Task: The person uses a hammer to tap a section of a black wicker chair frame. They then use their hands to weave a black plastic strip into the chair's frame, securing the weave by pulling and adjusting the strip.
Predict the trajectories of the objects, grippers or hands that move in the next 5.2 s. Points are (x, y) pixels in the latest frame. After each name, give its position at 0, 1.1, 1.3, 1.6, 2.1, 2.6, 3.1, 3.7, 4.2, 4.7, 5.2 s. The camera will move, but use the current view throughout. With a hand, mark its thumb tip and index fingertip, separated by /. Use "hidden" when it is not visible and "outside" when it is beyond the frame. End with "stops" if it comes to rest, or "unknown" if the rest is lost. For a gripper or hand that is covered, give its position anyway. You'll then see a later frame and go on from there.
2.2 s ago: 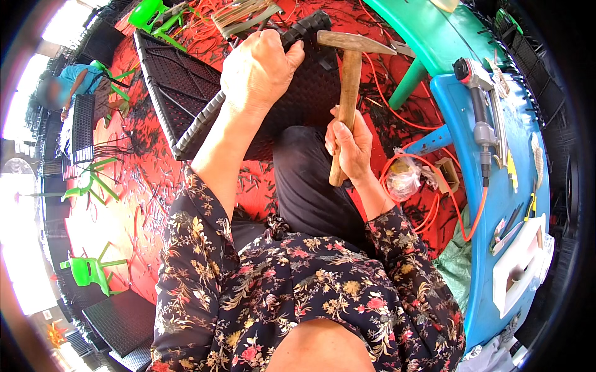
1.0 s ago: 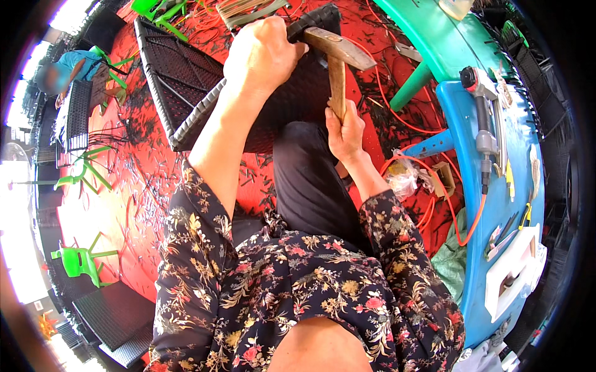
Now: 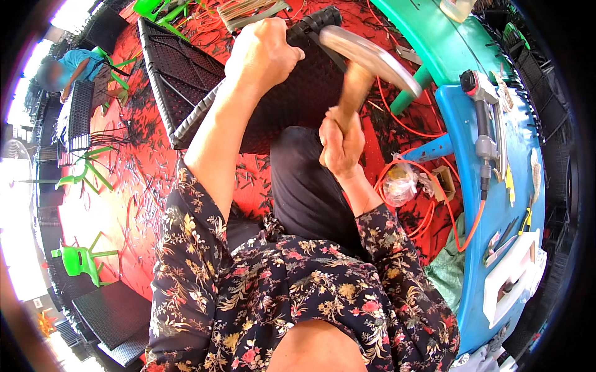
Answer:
wooden-handled hammer: (359, 82) (370, 101) (377, 97) (368, 82) (350, 85) (342, 68) (325, 65) (321, 59) (328, 63) (367, 61) (348, 72)
left hand: (300, 52)/(282, 43) (296, 36)/(276, 35) (299, 37)/(277, 40) (300, 42)/(272, 44) (294, 44)/(269, 37) (286, 41)/(269, 32) (283, 44)/(267, 35) (283, 45)/(273, 32) (279, 45)/(267, 35) (280, 43)/(267, 33) (288, 42)/(273, 32)
right hand: (324, 119)/(327, 116) (342, 138)/(343, 133) (344, 133)/(345, 127) (330, 121)/(331, 113) (316, 114)/(324, 105) (310, 107)/(317, 103) (309, 99)/(318, 101) (303, 91)/(313, 92) (309, 90)/(317, 91) (347, 108)/(350, 89) (324, 100)/(330, 85)

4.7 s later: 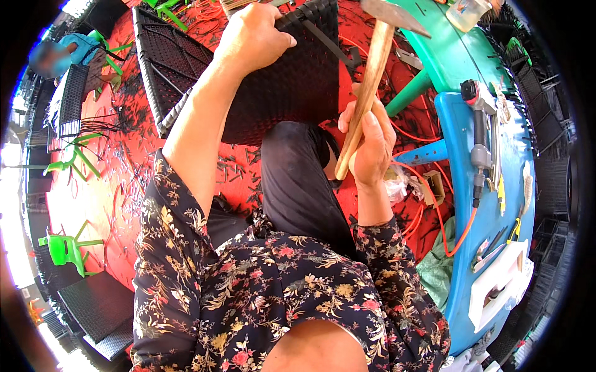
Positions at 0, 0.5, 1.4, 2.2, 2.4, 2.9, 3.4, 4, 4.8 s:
wooden-handled hammer: (375, 65) (355, 74) (361, 76) (349, 71) (371, 79) (362, 75) (405, 80) (346, 91) (297, 105)
black wicker chair: (240, 76) (244, 76) (265, 65) (277, 61) (278, 61) (278, 63) (271, 65) (225, 88) (197, 116)
left hand: (288, 39)/(275, 27) (296, 38)/(281, 27) (327, 34)/(302, 31) (338, 36)/(313, 38) (335, 37)/(312, 38) (333, 37)/(315, 41) (319, 37)/(304, 44) (261, 75)/(253, 55) (229, 113)/(215, 103)
right hand: (352, 110)/(356, 92) (329, 101)/(335, 86) (330, 81)/(335, 68) (326, 74)/(327, 70) (341, 78)/(344, 74) (330, 76)/(333, 73) (363, 77)/(374, 75) (357, 82)/(361, 72) (314, 93)/(318, 89)

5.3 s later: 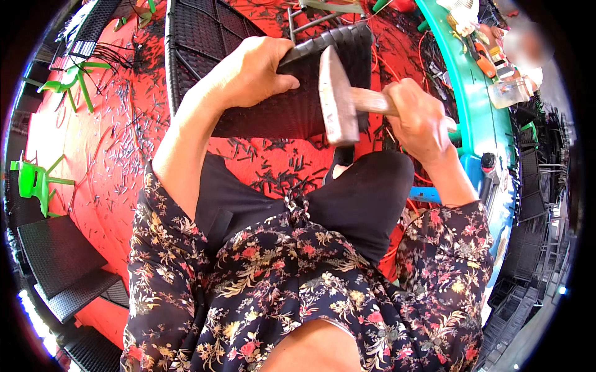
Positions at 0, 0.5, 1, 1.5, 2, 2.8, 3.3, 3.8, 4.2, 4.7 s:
wooden-handled hammer: (363, 100) (355, 97) (356, 84) (351, 119) (349, 77) (349, 73) (378, 105) (495, 190) (488, 253) hidden
black wicker chair: (256, 73) (255, 72) (252, 67) (250, 68) (251, 65) (247, 64) (246, 66) (258, 66) (254, 78) (283, 86)
left hand: (293, 80)/(281, 63) (294, 82)/(282, 66) (287, 75)/(277, 58) (285, 77)/(274, 60) (287, 73)/(278, 57) (287, 67)/(276, 51) (287, 70)/(274, 55) (284, 73)/(274, 58) (276, 96)/(271, 79) (326, 110)/(327, 85)
right hand: (388, 99)/(391, 91) (385, 96)/(389, 98) (377, 89)/(382, 89) (368, 100)/(377, 104) (374, 78)/(375, 76) (371, 76)/(371, 71) (389, 99)/(389, 94) (479, 190)/(481, 192) (482, 265)/(482, 268) (464, 139)/(461, 124)

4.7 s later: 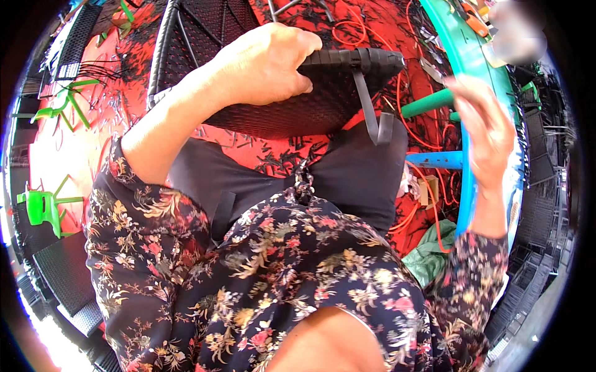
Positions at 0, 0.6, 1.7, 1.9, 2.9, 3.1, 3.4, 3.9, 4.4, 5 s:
black wicker chair: (256, 67) (271, 79) (278, 91) (282, 121) (292, 151) (291, 151) (268, 126) (274, 98) (305, 88) (337, 79)
black plastic strip: (367, 102) (406, 106) (383, 112) (385, 177) (382, 245) (386, 237) (368, 196) (389, 137) (408, 105) (435, 97)
left hand: (304, 84)/(301, 59) (343, 85)/(334, 63) (339, 126)/(342, 100) (333, 195)/(353, 156) (361, 260)/(365, 233) (362, 252)/(372, 221) (352, 211)/(366, 177) (376, 158)/(380, 136) (390, 100)/(384, 80) (406, 68)/(403, 61)
right hand: (459, 99)/(453, 83) (386, 63)/(383, 58) (379, 124)/(379, 69) (382, 190)/(385, 115) (373, 250)/(435, 189) (380, 242)/(427, 186) (388, 201)/(389, 176) (397, 147)/(402, 129) (411, 97)/(406, 85) (420, 65)/(428, 56)

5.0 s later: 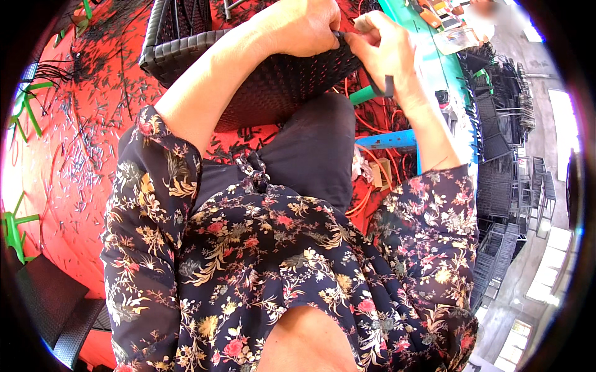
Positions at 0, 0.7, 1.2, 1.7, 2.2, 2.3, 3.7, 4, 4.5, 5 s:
black wicker chair: (247, 63) (258, 63) (255, 68) (261, 62) (255, 62) (255, 63) (249, 58) (247, 53) (252, 49) (250, 47)
black plastic strip: (365, 70) (376, 59) (378, 55) (388, 74) (360, 70) (354, 73) (374, 73) (375, 73) (374, 70) (371, 66)
left hand: (327, 40)/(324, 34) (345, 43)/(340, 40) (344, 43)/(340, 40) (349, 42)/(343, 38) (342, 40)/(334, 39) (343, 41)/(336, 39) (356, 55)/(343, 38) (354, 51)/(343, 35) (356, 57)/(343, 33) (356, 58)/(340, 33)
right hand: (346, 37)/(356, 27) (362, 46)/(363, 38) (363, 36)/(361, 32) (371, 57)/(372, 41) (362, 82)/(367, 73) (360, 86)/(360, 79) (386, 18)/(376, 19) (379, 34)/(367, 24) (365, 17)/(366, 26) (359, 31)/(363, 30)

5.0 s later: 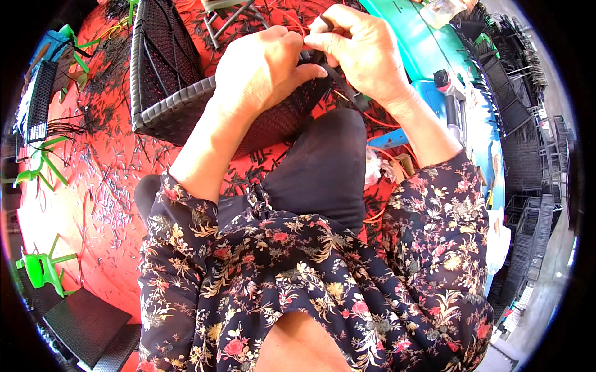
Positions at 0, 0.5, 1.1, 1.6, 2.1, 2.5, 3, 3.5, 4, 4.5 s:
black plastic strip: (335, 73) (330, 67) (329, 80) (326, 83) (321, 86) (315, 82) (321, 83) (323, 76) stops
left hand: (320, 70)/(298, 50) (314, 66)/(290, 55) (305, 70)/(287, 57) (303, 72)/(287, 61) (301, 74)/(284, 63) (296, 73)/(277, 65) (296, 72)/(292, 60) (300, 72)/(292, 65) (300, 69)/(289, 61) (297, 68)/(284, 66)
right hand: (310, 44)/(315, 40) (317, 33)/(289, 10) (322, 42)/(306, 37) (311, 53)/(300, 56) (308, 47)/(299, 47) (299, 48)/(295, 48) (309, 57)/(303, 56) (317, 38)/(308, 18) (317, 38)/(338, 46) (313, 39)/(304, 31)

